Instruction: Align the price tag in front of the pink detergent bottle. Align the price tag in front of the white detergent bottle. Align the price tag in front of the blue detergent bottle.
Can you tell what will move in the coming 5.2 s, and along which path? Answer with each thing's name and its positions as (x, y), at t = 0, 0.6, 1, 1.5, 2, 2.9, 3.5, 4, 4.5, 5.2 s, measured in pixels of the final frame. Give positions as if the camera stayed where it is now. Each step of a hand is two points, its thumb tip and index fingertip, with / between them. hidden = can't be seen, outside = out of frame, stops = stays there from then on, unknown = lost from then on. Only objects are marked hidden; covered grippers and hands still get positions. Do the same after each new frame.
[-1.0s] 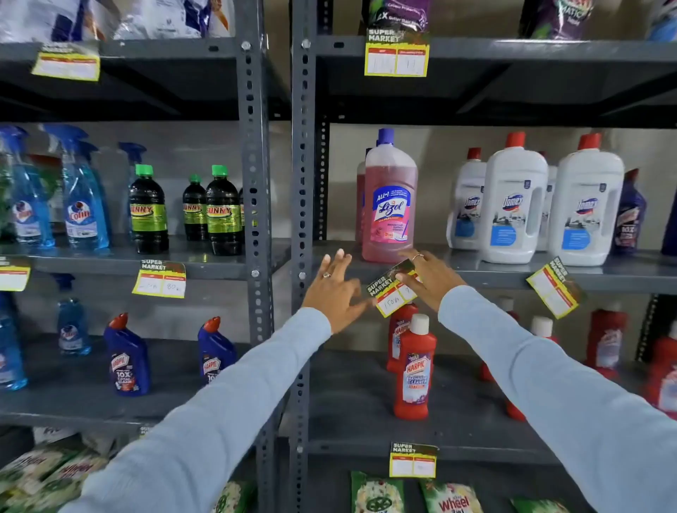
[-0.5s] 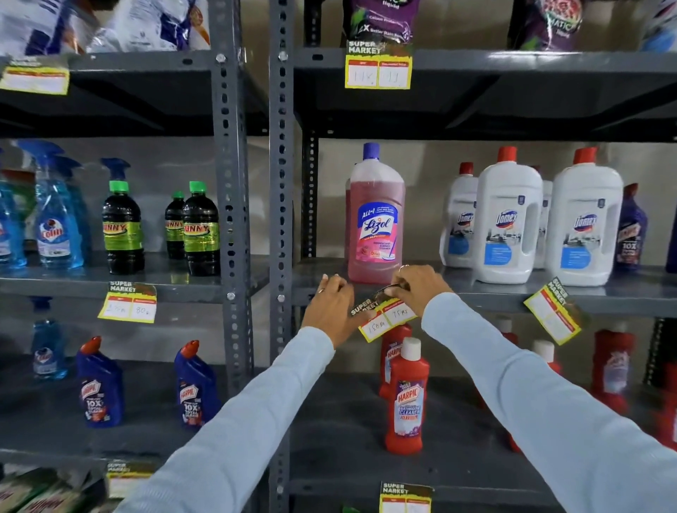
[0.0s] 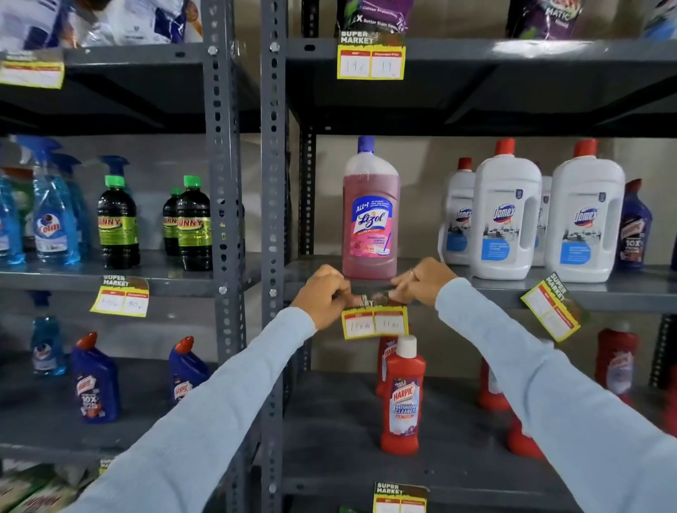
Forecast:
yellow supermarket price tag: (553, 307) (553, 307) (553, 307) (553, 307) (557, 314) (577, 313) stops
left hand: (355, 303)/(345, 309) (358, 296)/(335, 298) (357, 296)/(338, 280) (403, 278)/(417, 249) (562, 280)/(554, 269) (571, 294)/(553, 298) (557, 288)/(544, 279) outside outside outside
right hand: (391, 299)/(395, 298) (377, 292)/(398, 288) (381, 287)/(401, 287) (478, 280)/(491, 259) (578, 311)/(578, 317) (599, 290)/(607, 292) (600, 293)/(620, 285) outside outside outside

